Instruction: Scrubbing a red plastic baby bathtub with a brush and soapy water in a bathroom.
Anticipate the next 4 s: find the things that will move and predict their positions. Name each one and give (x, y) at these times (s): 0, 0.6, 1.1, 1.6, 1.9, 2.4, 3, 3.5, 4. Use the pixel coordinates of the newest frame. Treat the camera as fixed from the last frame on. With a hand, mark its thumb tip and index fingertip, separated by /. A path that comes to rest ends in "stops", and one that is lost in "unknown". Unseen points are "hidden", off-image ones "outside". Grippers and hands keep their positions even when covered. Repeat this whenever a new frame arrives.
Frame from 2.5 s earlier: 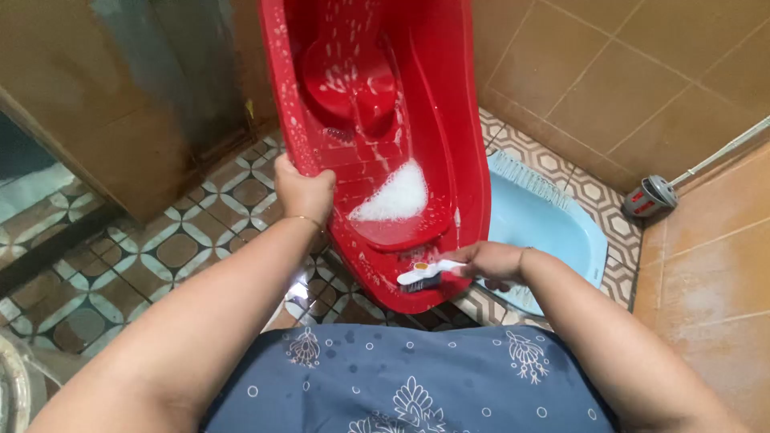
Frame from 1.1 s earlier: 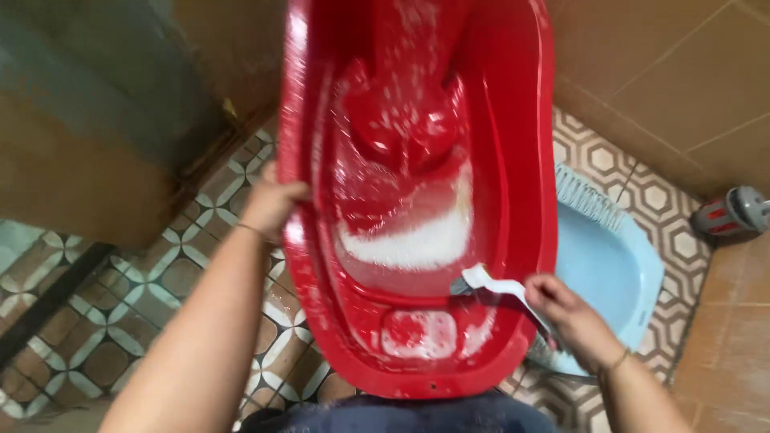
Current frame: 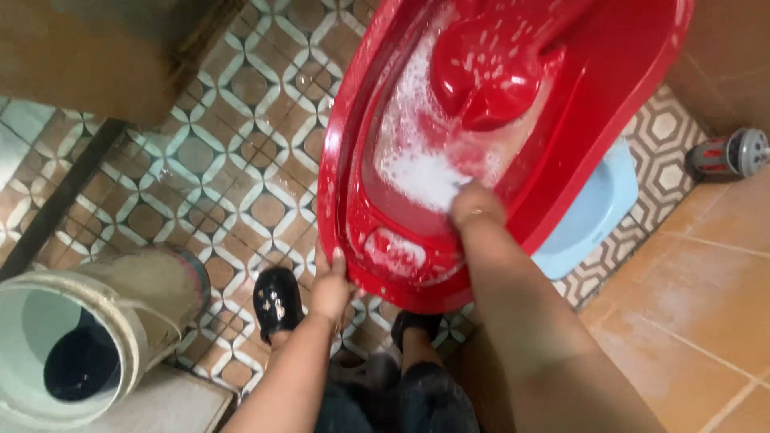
red plastic baby bathtub: (481, 114) (491, 110) (482, 112) (484, 113) (489, 121) (495, 121) (500, 123) (496, 126) (493, 130)
white scrub brush: (461, 185) (379, 223) (368, 234) (368, 238) (428, 255) (474, 225) (431, 254) (422, 255) (387, 259)
left hand: (339, 249)/(326, 232) (354, 248)/(340, 241) (344, 239)/(328, 237) (337, 237)/(317, 229) (339, 236)/(315, 227) (355, 255)/(335, 242) (351, 248)/(334, 244) (347, 250)/(326, 244) (350, 255)/(329, 246)
right hand: (463, 193)/(466, 187) (409, 244)/(413, 247) (395, 242)/(399, 250) (383, 252)/(387, 249) (442, 266)/(443, 263) (481, 241)/(489, 239) (445, 274)/(451, 261) (444, 256)/(457, 259) (407, 251)/(428, 248)

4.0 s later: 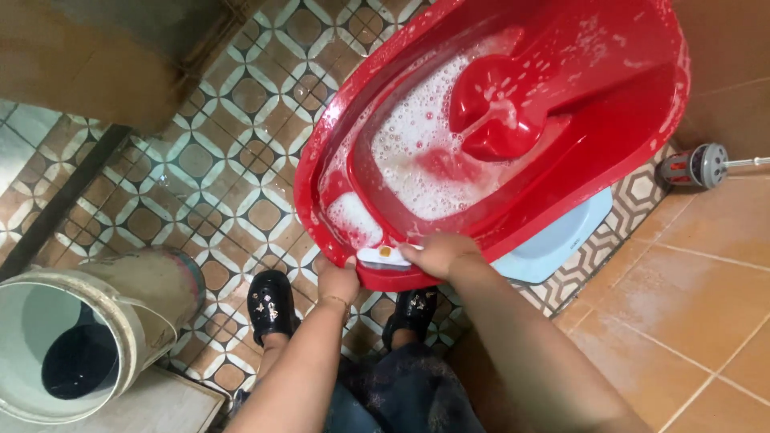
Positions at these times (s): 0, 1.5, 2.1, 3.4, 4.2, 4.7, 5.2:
red plastic baby bathtub: (487, 132) (479, 142) (424, 161) (380, 263) (413, 303) (416, 300) (348, 242)
white scrub brush: (389, 256) (537, 246) (615, 220) (485, 188) (446, 204) (601, 248) (595, 142)
left hand: (352, 253)/(331, 245) (415, 290)/(394, 236) (336, 297)/(357, 277) (274, 385)/(293, 347) (297, 390)/(322, 365) (271, 384)/(283, 365) (166, 380)/(171, 360)
right hand: (408, 248)/(427, 246) (547, 265)/(565, 267) (620, 230)/(631, 248) (493, 204)/(503, 193) (454, 209)/(447, 206) (586, 269)/(590, 256) (549, 199)/(532, 197)

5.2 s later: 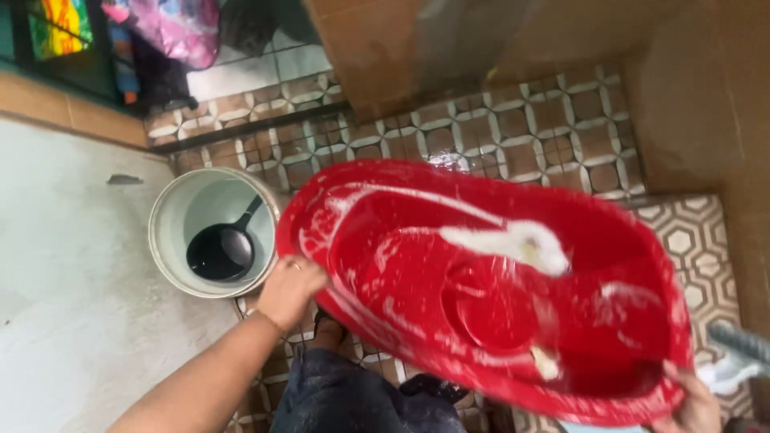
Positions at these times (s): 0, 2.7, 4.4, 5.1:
red plastic baby bathtub: (487, 295) (755, 193) hidden (718, 299)
white scrub brush: (734, 358) hidden hidden (629, 415)
black water dipper: (221, 250) (388, 208) (367, 199) (574, 310)
left hand: (312, 300)/(327, 289) (387, 218)/(346, 215) (356, 227)/(332, 207) (547, 325)/(544, 312)
right hand: (661, 376)/(640, 364) outside unknown

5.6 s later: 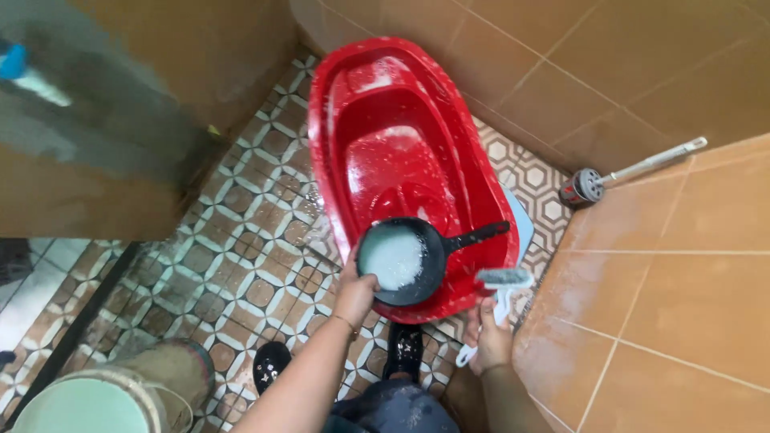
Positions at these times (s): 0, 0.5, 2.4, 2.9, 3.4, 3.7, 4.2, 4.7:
red plastic baby bathtub: (407, 174) (403, 182) hidden hidden (175, 255) (149, 270) (117, 278) (95, 285)
white scrub brush: (500, 298) (555, 351) (493, 348) (487, 325) (476, 292) (176, 252) (163, 220) (141, 203)
black water dipper: (401, 261) (504, 330) stops
left hand: (375, 284)/(359, 246) (415, 337)/(420, 305) unknown
right hand: (482, 300)/(475, 302) (525, 359)/(535, 357) (498, 360)/(495, 365) (494, 338)/(501, 342) (473, 318)/(473, 306) (203, 275)/(218, 252) (177, 233)/(205, 225) (152, 215)/(184, 209)

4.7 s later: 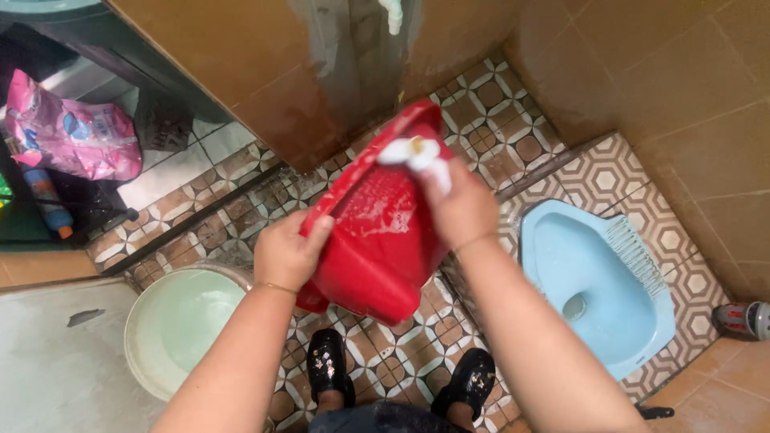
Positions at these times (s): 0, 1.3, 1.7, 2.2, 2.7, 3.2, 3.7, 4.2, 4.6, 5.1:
red plastic baby bathtub: (379, 219) outside (745, 238) (738, 235) (707, 218) (760, 219) (756, 215) (742, 215) (748, 217) (720, 211)
white scrub brush: (416, 156) outside outside (737, 213) (724, 188) (703, 140) (708, 130) (723, 144) (695, 164) (702, 193)
left hand: (333, 222)/(323, 215) outside (649, 191)/(625, 162) (661, 198)/(652, 160) (683, 143)/(653, 126) outside/(684, 141) outside/(680, 122) outside/(672, 119) outside/(675, 126) (750, 86)/(650, 125)
right hand: (427, 173)/(444, 178) outside outside (757, 268)/(721, 264) (748, 222)/(716, 238) (724, 170)/(694, 192) (737, 166)/(699, 185) (764, 173)/(717, 187) (735, 200)/(701, 215) (755, 235)/(713, 234)

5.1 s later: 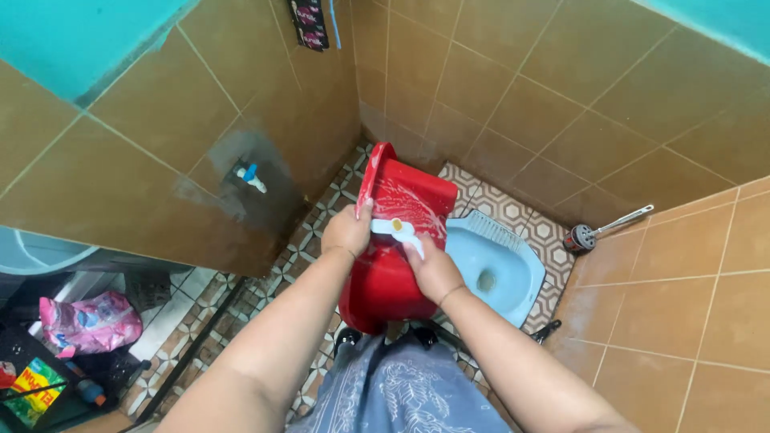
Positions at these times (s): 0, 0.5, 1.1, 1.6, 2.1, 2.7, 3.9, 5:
red plastic baby bathtub: (395, 241) (395, 241) (400, 244) (403, 246) (401, 246) (387, 246) (384, 247) (379, 236)
white scrub brush: (397, 231) (411, 253) (426, 269) (420, 269) (404, 266) (381, 254) (434, 233) (390, 243)
left hand: (368, 201)/(361, 215) (361, 201)/(357, 218) (373, 208)/(363, 223) (379, 210)/(372, 219) (377, 212)/(369, 220) (353, 212)/(353, 229) (356, 216)/(351, 222) (344, 200)/(341, 214)
right hand: (413, 243)/(418, 242) (422, 263)/(431, 268) (439, 270)/(447, 279) (433, 270)/(439, 279) (419, 271)/(428, 277) (393, 267)/(410, 261) (447, 243)/(455, 255) (400, 254)/(407, 254)

